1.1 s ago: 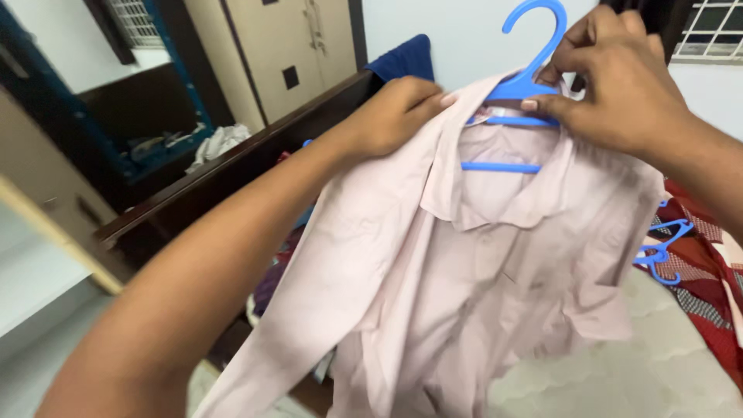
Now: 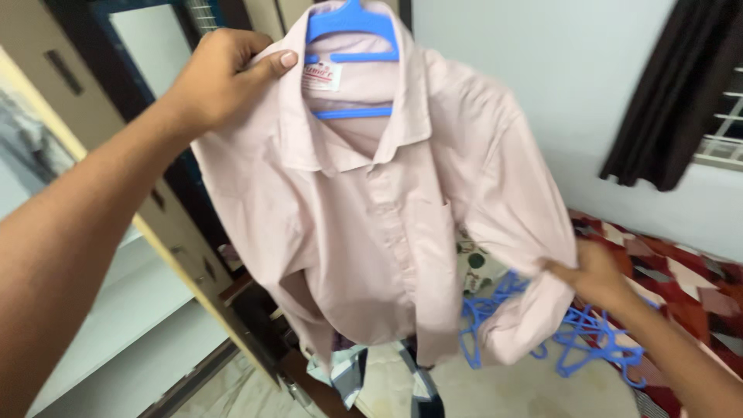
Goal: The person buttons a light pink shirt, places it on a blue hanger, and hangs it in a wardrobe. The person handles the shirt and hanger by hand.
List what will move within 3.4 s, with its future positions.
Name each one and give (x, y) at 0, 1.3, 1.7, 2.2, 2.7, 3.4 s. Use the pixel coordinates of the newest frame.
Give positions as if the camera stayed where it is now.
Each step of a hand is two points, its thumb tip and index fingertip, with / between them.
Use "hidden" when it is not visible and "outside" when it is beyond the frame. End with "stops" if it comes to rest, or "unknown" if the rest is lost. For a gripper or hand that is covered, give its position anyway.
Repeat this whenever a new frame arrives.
light pink shirt: (383, 215) (274, 247) (289, 228) (337, 223) (348, 228) (351, 186)
blue plastic hanger: (351, 23) (262, 72) (284, 80) (316, 89) (306, 92) (320, 24)
left hand: (298, 59)/(283, 69) (216, 106)/(199, 114) (297, 145)/(266, 143) (296, 136)/(288, 135) (308, 141)/(302, 119) (282, 142)/(284, 111)
right hand: (538, 268)/(541, 246) (329, 137)/(341, 139) (337, 147)/(346, 147) (362, 144)/(365, 119) (368, 108)/(366, 91) (359, 61)/(359, 45)

